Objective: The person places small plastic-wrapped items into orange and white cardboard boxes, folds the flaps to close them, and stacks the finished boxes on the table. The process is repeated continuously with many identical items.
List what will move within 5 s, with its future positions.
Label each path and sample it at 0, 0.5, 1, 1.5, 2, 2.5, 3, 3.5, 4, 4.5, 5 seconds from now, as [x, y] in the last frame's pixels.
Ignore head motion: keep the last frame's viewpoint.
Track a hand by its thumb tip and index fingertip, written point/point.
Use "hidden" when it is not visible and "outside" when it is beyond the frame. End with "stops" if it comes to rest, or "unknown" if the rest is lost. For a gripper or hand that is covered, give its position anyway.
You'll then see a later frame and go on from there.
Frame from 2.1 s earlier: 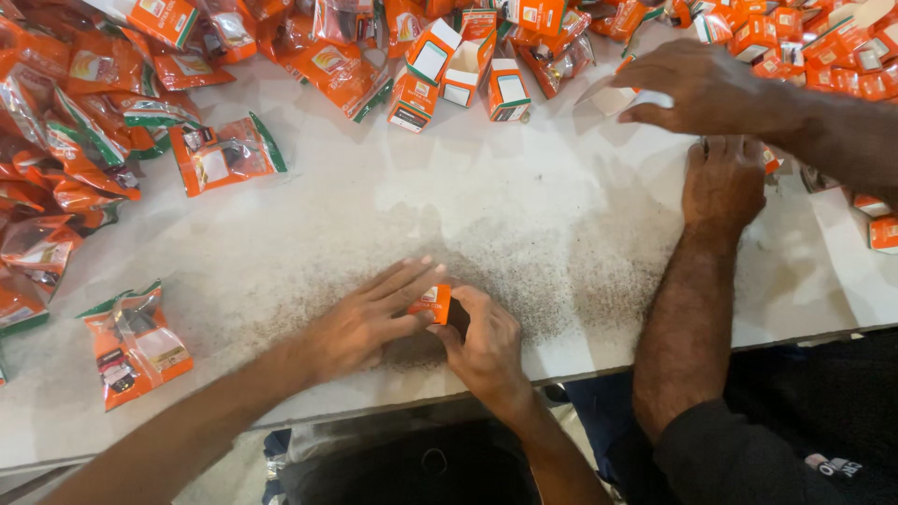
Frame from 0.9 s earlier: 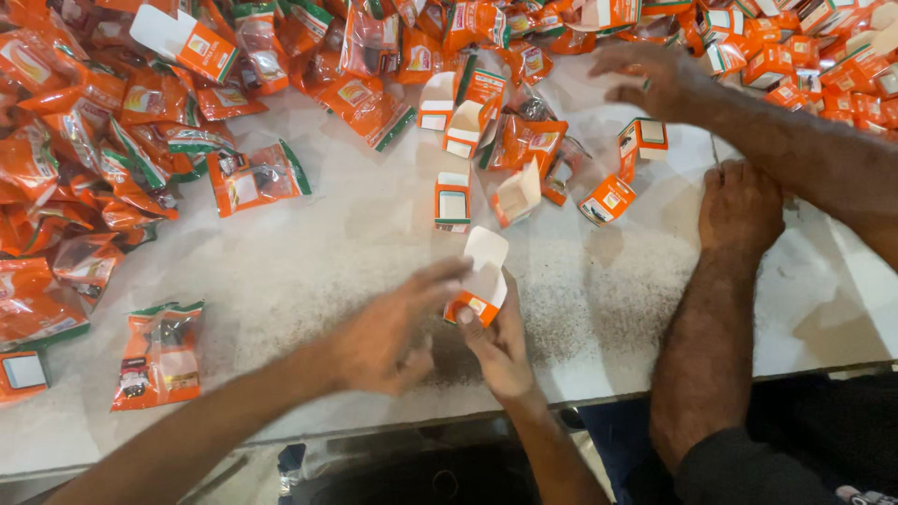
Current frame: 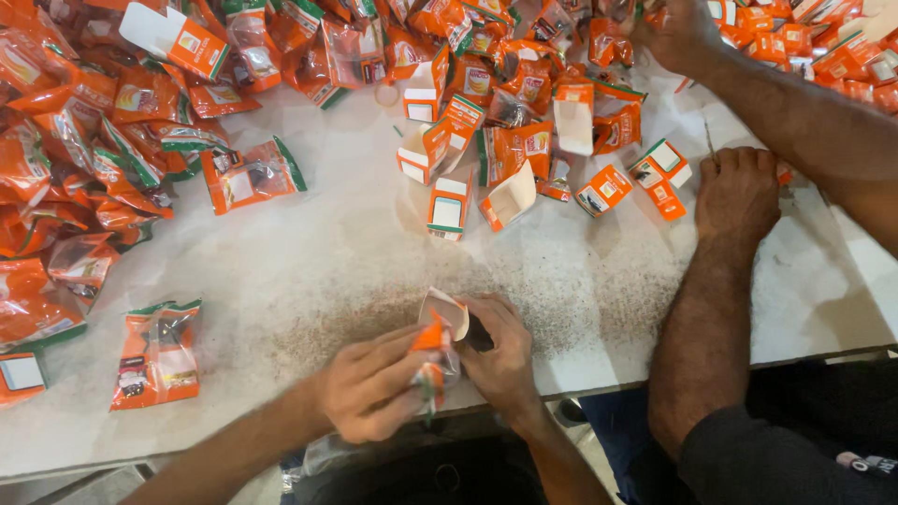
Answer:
orange and white cardboard box: [446, 317] [451, 306] [443, 306] [441, 305] [444, 307] [445, 303] [647, 218] stops
orange and white cardboard box: [448, 208] [448, 208] [448, 208] [448, 208] [448, 208] [448, 208] [488, 259] [426, 291] [438, 297] [438, 298] [431, 294]
orange plastic-wrapped packet: [431, 362] [439, 305] [439, 300] hidden hidden hidden hidden hidden hidden hidden hidden
orange plastic-wrapped packet: [253, 175] [253, 175] [253, 175] [253, 175] [253, 175] [253, 175] [253, 175] [277, 154] [415, 311] [422, 291] [423, 295]
left hand: [434, 371]/[416, 378] [438, 336]/[452, 305] [446, 312]/[446, 290] [446, 299]/[450, 299] [434, 333]/[446, 312] [428, 338]/[426, 317] [466, 286]/[489, 237] [303, 176]/[298, 144] [416, 348]/[401, 335] [439, 318]/[432, 307] [436, 286]/[421, 278]
right hand: [448, 338]/[459, 300] [444, 343]/[462, 299] [439, 334]/[471, 295] [450, 331]/[450, 301] [449, 329]/[470, 305] [445, 324]/[465, 283] [482, 301]/[507, 249] [429, 319]/[447, 275] [442, 322]/[451, 287] [435, 326]/[451, 289] [432, 322]/[454, 290]

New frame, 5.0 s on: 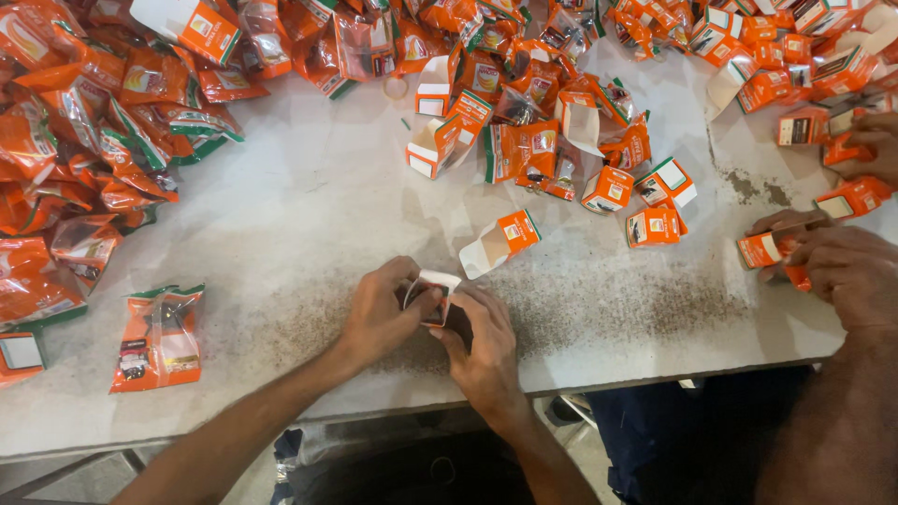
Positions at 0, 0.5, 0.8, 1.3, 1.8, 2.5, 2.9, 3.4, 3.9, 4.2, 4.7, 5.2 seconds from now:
orange and white cardboard box: [432, 300] [433, 301] [434, 312] [438, 311] [413, 230] [705, 230] stops
orange and white cardboard box: [505, 240] [505, 240] [505, 240] [505, 240] [502, 246] [463, 297] [459, 306] [456, 302] [448, 300] [449, 295] [451, 306] [454, 312]
orange plastic-wrapped packet: [521, 151] [521, 151] [521, 151] [521, 151] [521, 151] [483, 181] [451, 335] [461, 310] [449, 303] hidden hidden hidden
left hand: [434, 291]/[420, 284] [431, 296]/[437, 295] [410, 320]/[443, 299] [425, 348]/[422, 329] [394, 247]/[389, 225] [465, 194]/[485, 164] [432, 344]/[428, 333] [452, 312]/[457, 292] [445, 291]/[445, 285] [439, 313]/[442, 293] [438, 308]/[457, 285] [441, 335]/[452, 316]
right hand: [432, 327]/[454, 296] [441, 327]/[440, 296] [445, 327]/[451, 301] [441, 328]/[463, 305] [522, 268]/[507, 214] [459, 324]/[478, 279] [455, 328]/[463, 288] [446, 331]/[460, 289] [444, 327]/[480, 290] [447, 327]/[456, 291] [450, 327]/[462, 303] [450, 327]/[480, 311]

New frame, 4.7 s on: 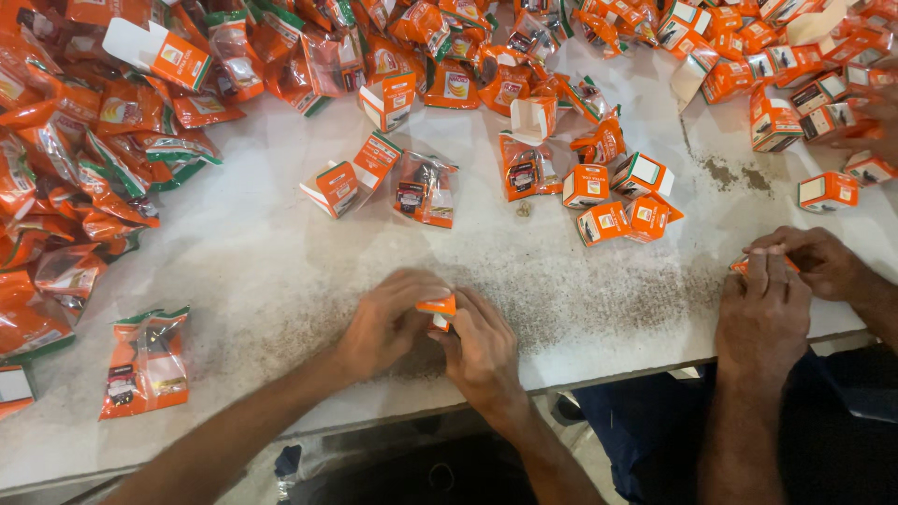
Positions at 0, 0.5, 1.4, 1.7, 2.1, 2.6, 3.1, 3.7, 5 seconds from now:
orange and white cardboard box: [436, 309] [440, 314] [578, 207] stops
orange and white cardboard box: [333, 189] [333, 189] [336, 187] [479, 301] [464, 305] [451, 304] [445, 315] [439, 313] [443, 322]
orange plastic-wrapped packet: [424, 189] [424, 189] [424, 189] [424, 189] [438, 228] [447, 324] [448, 322] hidden hidden
left hand: [425, 311]/[442, 288] [428, 338]/[437, 319] [362, 225]/[354, 213] [451, 260]/[451, 237] [429, 244]/[438, 215] [430, 337]/[438, 319] [444, 314]/[442, 290] [428, 331]/[443, 304] [415, 355]/[424, 340]
right hand: [437, 330]/[446, 305] [437, 330]/[465, 313] [426, 330]/[476, 274] [457, 320]/[487, 272] [456, 329]/[475, 281] [454, 335]/[456, 299] [441, 346]/[453, 299] [447, 339]/[447, 305] [442, 343]/[466, 302]

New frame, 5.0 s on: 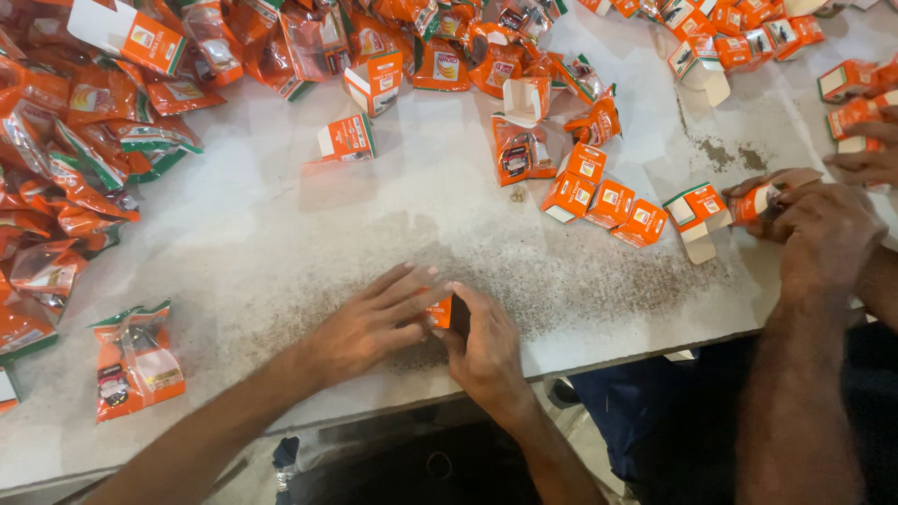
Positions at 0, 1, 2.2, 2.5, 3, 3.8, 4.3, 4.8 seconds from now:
orange and white cardboard box: [436, 310] [580, 220] stops
orange and white cardboard box: [347, 137] [514, 274] [443, 300] [433, 300] [432, 300] [434, 307] [435, 310] [625, 205]
orange and white cardboard box: [526, 98] [526, 98] [526, 98] [526, 98] [526, 98] [526, 98] [526, 98] [502, 122]
orange plastic-wrapped packet: [522, 151] [535, 171] [445, 310] [437, 303] hidden hidden hidden hidden
left hand: [409, 344]/[417, 329] [496, 187]/[548, 153] [440, 311]/[442, 296] [433, 307]/[426, 278] [412, 301]/[430, 291] [423, 332]/[436, 311] [408, 344]/[419, 322] [495, 165]/[485, 100]
right hand: [436, 331]/[458, 290] [491, 303]/[531, 255] [429, 333]/[440, 287] [428, 333]/[454, 286] [436, 330]/[440, 293] [433, 327]/[465, 299] [423, 331]/[451, 281] [553, 217]/[605, 170]

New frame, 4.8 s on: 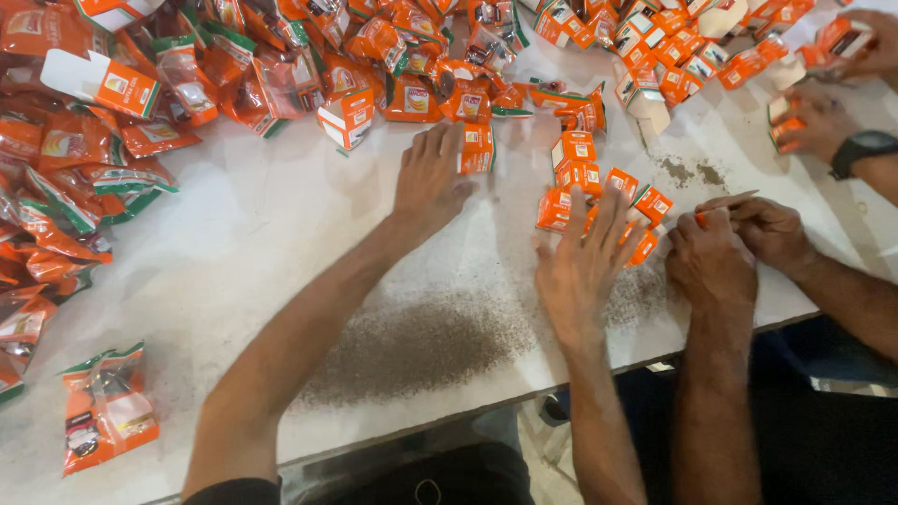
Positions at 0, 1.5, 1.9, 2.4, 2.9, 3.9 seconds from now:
orange and white cardboard box: [473, 147] [435, 312] [434, 315] [422, 319] [419, 320] [427, 323]
orange plastic-wrapped packet: [413, 100] [431, 334] [429, 329] [427, 323] hidden hidden
left hand: [472, 187]/[458, 126] [412, 354]/[421, 332] [423, 357]/[430, 328] [418, 319]/[418, 308] [411, 309]/[431, 308] [417, 347]/[419, 326]
right hand: [530, 235]/[576, 189] [428, 353]/[435, 312] [427, 353]/[434, 313] [420, 348]/[452, 301] [430, 343]/[428, 306] [433, 342]/[451, 313]

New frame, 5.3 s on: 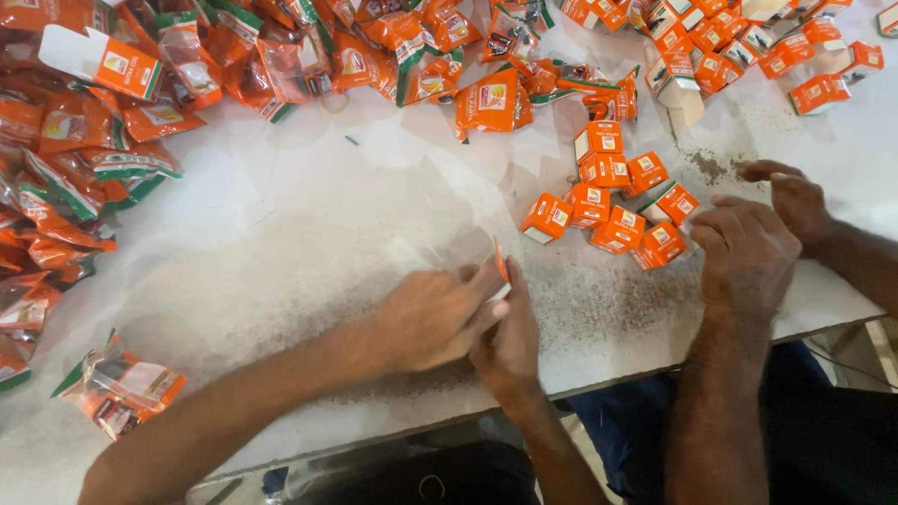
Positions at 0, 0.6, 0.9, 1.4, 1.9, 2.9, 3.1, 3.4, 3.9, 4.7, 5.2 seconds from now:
orange and white cardboard box: [498, 274] [450, 303] [444, 309] [452, 310] [443, 309] [438, 304] [439, 303] [439, 306] [445, 310] [599, 203] [637, 237]
orange plastic-wrapped packet: [428, 77] [422, 165] [403, 285] [448, 322] [441, 312] [433, 304] hidden hidden hidden hidden hidden
left hand: [489, 313]/[486, 277] [420, 193]/[422, 169] [393, 298]/[396, 267] [444, 337]/[447, 298] [432, 304]/[421, 267] [435, 310]/[436, 283] [423, 312]/[445, 288] [440, 304]/[441, 290] [435, 331]/[447, 313] [479, 169]/[474, 110] [479, 35]/outside
right hand: [467, 308]/[503, 256] [439, 333]/[458, 283] [437, 334]/[455, 292] [441, 332]/[452, 294] [431, 336]/[453, 292] [443, 330]/[451, 297] [443, 326]/[449, 293] [440, 328]/[451, 302] [444, 327]/[472, 304] [542, 225]/[572, 175] [472, 265]/[495, 200]

